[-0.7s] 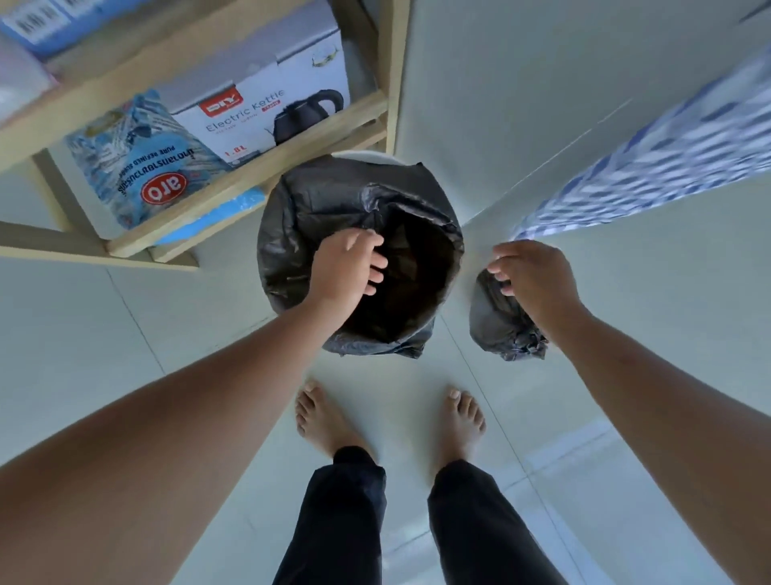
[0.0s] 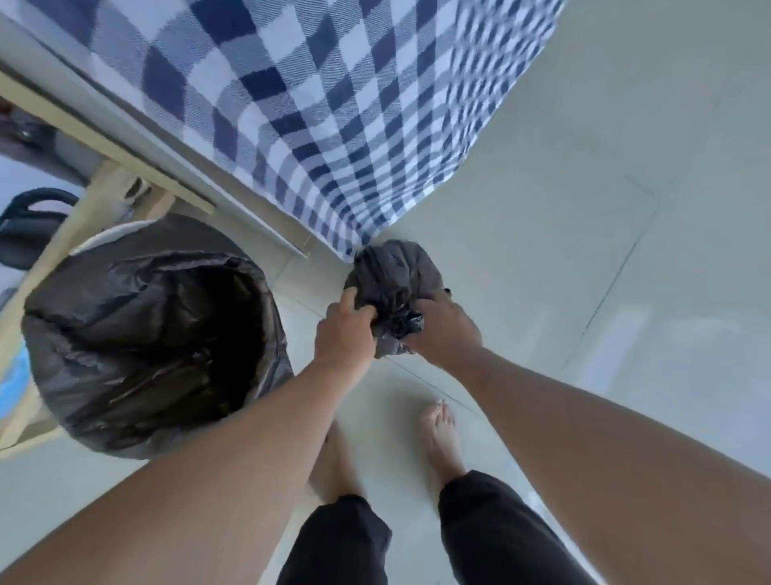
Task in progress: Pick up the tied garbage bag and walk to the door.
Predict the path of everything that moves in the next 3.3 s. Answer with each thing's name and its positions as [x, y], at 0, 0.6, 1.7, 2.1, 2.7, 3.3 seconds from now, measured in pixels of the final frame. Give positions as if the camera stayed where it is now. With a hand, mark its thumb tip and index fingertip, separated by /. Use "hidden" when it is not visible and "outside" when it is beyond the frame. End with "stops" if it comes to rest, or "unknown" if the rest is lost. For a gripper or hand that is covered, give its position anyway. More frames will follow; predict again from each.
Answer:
small tied black garbage bag: [394, 293] outside hidden hidden outside outside
left hand: [370, 333]/[372, 311] outside unknown
right hand: [412, 337]/[413, 308] outside unknown

